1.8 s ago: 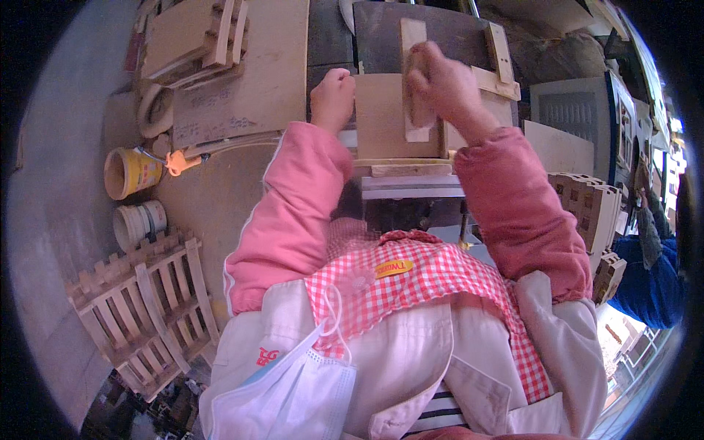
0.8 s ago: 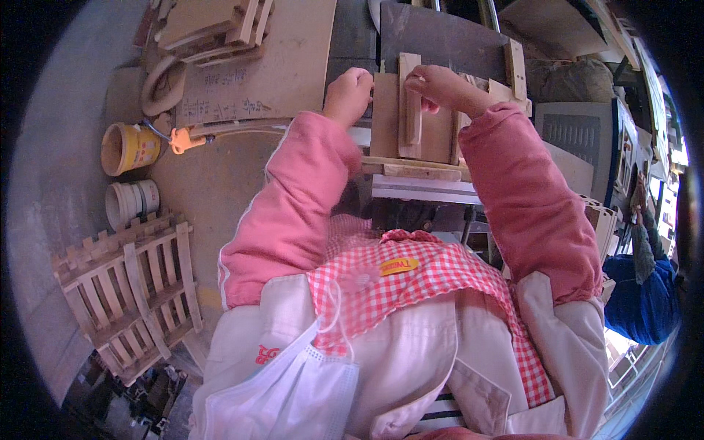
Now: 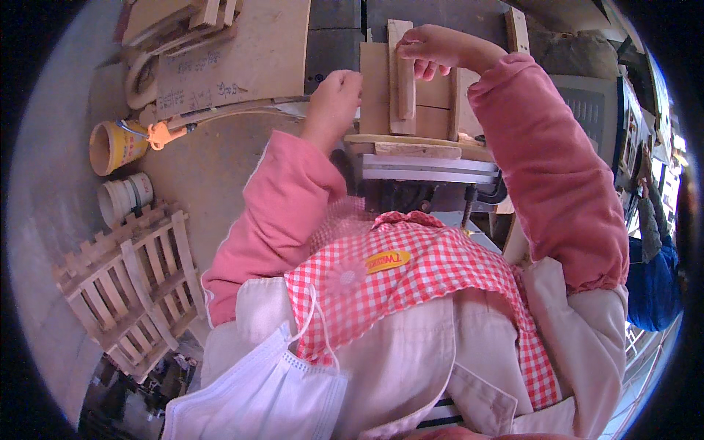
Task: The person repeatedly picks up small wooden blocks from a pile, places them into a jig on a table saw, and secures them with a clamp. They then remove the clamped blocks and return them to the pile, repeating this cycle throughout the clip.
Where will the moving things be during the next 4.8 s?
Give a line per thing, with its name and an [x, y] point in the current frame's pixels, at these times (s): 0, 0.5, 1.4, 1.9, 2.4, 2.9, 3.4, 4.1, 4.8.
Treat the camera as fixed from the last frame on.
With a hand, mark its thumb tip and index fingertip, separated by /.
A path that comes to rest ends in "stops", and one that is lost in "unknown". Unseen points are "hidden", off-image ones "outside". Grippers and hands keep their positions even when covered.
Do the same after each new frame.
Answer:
left hand: [354, 75]/[356, 79] [358, 96]/[355, 91] [367, 67]/[360, 40] [364, 65]/[358, 40] [357, 69]/[356, 70] [349, 89]/[352, 88] [352, 102]/[352, 97] [347, 63]/[349, 65] [349, 50]/[353, 56]
right hand: [397, 50]/[398, 53] [397, 52]/[399, 57] [437, 67]/[435, 49] [404, 54]/[404, 46] [405, 55]/[406, 48] stops

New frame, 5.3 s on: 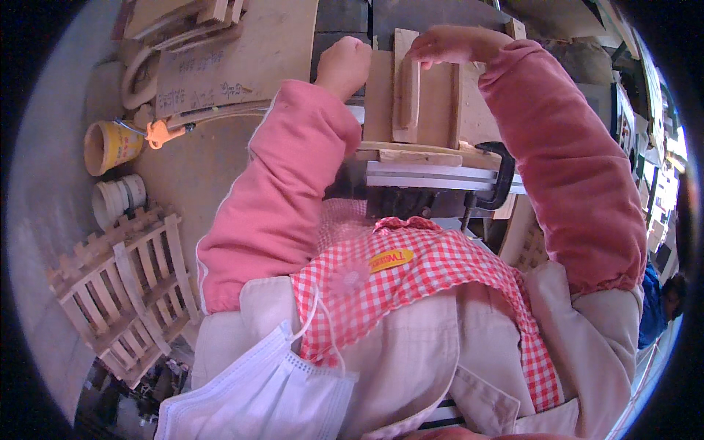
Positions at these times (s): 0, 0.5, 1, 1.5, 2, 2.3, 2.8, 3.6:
wooden push block with handle: [407, 87] [406, 87] [406, 86] [405, 87] [403, 84] [402, 75] [400, 55] [399, 85]
set of thin wooden strips: [409, 98] [409, 98] [409, 99] [407, 99] [407, 96] [407, 86] [405, 69] [399, 100]
sliding saw table with fence and clamp: [445, 75] [445, 75] [445, 75] [445, 75] [445, 75] [447, 62] [450, 46] [450, 76]
left hand: [361, 45]/[362, 59] [358, 59]/[364, 65] [356, 85]/[358, 81] [359, 107]/[356, 98] [405, 175]/[405, 137] [418, 181]/[433, 145] [418, 161]/[431, 124] [345, 62]/[347, 64]
right hand: [411, 57]/[412, 61] [404, 59]/[414, 62] [401, 59]/[412, 60] [401, 69]/[414, 63] [400, 74]/[413, 63] [399, 63]/[413, 53] [399, 45]/[410, 37] [397, 77]/[405, 70]

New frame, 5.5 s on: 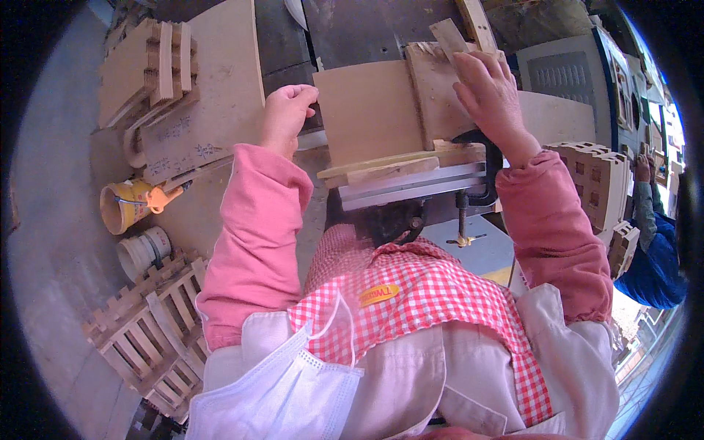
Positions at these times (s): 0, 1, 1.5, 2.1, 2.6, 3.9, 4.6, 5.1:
thin wooden strip: hidden [365, 102] [319, 104] [352, 166] [347, 167] [349, 59] hidden hidden
left hand: [315, 89]/[316, 92] [317, 89]/[314, 93] [286, 111]/[285, 100] [283, 172]/[282, 161] [283, 184]/[279, 173] [280, 85]/[284, 81] [297, 74]/[302, 75] [301, 79]/[307, 78]
right hand: [463, 82]/[462, 57] [398, 124]/[396, 105] [428, 106]/[429, 85] [420, 158]/[422, 157] [410, 165]/[413, 167] [372, 44]/[360, 41] [401, 42]/[391, 36] [478, 58]/[483, 35]

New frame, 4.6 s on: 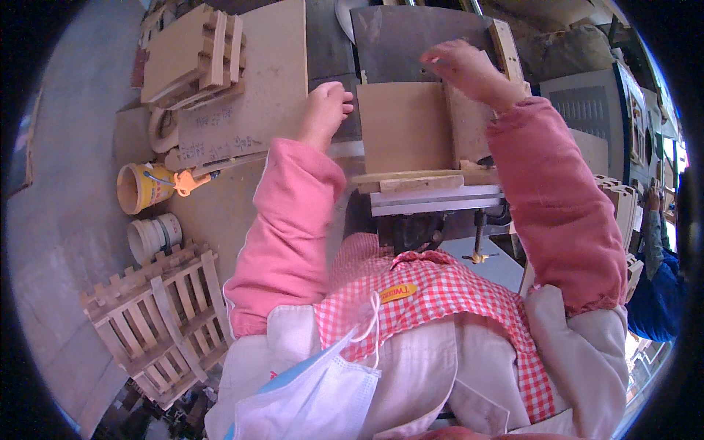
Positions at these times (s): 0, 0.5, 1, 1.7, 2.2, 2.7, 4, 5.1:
wooden push block with handle: [497, 96] [498, 97] [452, 93] [405, 114] stops
left hand: [340, 84]/[343, 85] [344, 88]/[348, 89] [348, 87]/[349, 86] [339, 88]/[345, 89] [349, 85]/[351, 87] [357, 121]/[356, 122] [357, 145]/[362, 140] [359, 156]/[358, 151]
right hand: [438, 66]/[430, 59] [505, 88]/[512, 67] [458, 82]/[458, 56] [397, 96]/[408, 87] [397, 89]/[402, 93] stops

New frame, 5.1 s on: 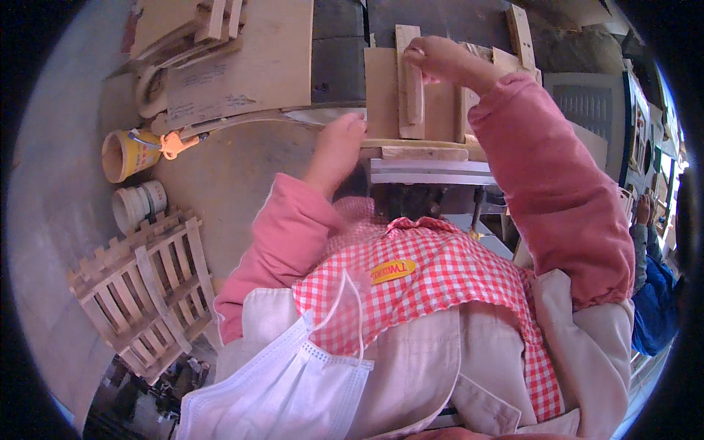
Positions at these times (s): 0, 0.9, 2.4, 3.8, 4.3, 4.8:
wooden push block with handle: [411, 84] [412, 81] [408, 67] outside outside outside
set of thin wooden strips: [410, 95] [407, 97] [411, 80] [406, 19] [404, 2] outside
sliding saw table with fence and clamp: [448, 68] [448, 68] [447, 56] [441, 2] outside outside
left hand: [360, 121]/[358, 117] [353, 48]/[353, 48] [430, 174]/[444, 139] [433, 101]/[439, 65] [432, 78]/[441, 42] [433, 58]/[439, 23]
right hand: [402, 59]/[409, 57] [402, 75]/[415, 62] [407, 61]/[420, 45] [401, 0]/outside outside outside

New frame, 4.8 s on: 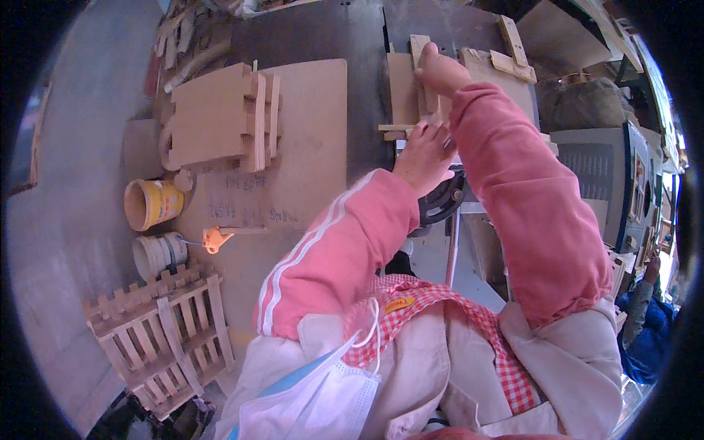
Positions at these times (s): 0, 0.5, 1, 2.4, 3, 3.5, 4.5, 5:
wooden push block with handle: [426, 80] [428, 99] [450, 187] [514, 233] stops
set of thin wooden strips: [426, 90] [427, 107] [430, 187] [429, 219] [430, 224] [428, 224] [419, 225] [420, 224]
sliding saw table with fence and clamp: [456, 73] [460, 87] [466, 164] [463, 198] stops
left hand: [452, 172]/[460, 138] [453, 190]/[458, 159] [444, 269]/[458, 239] [391, 199]/[387, 194] [399, 217]/[387, 209] [398, 230]/[387, 222] [382, 227]/[379, 209] [401, 235]/[394, 213]
right hand: [421, 69]/[431, 55] [420, 85]/[433, 73] [442, 158]/[449, 137] [432, 181]/[428, 172] [428, 206]/[426, 194] [430, 227]/[425, 211] [436, 237]/[429, 214] [446, 239]/[445, 221]

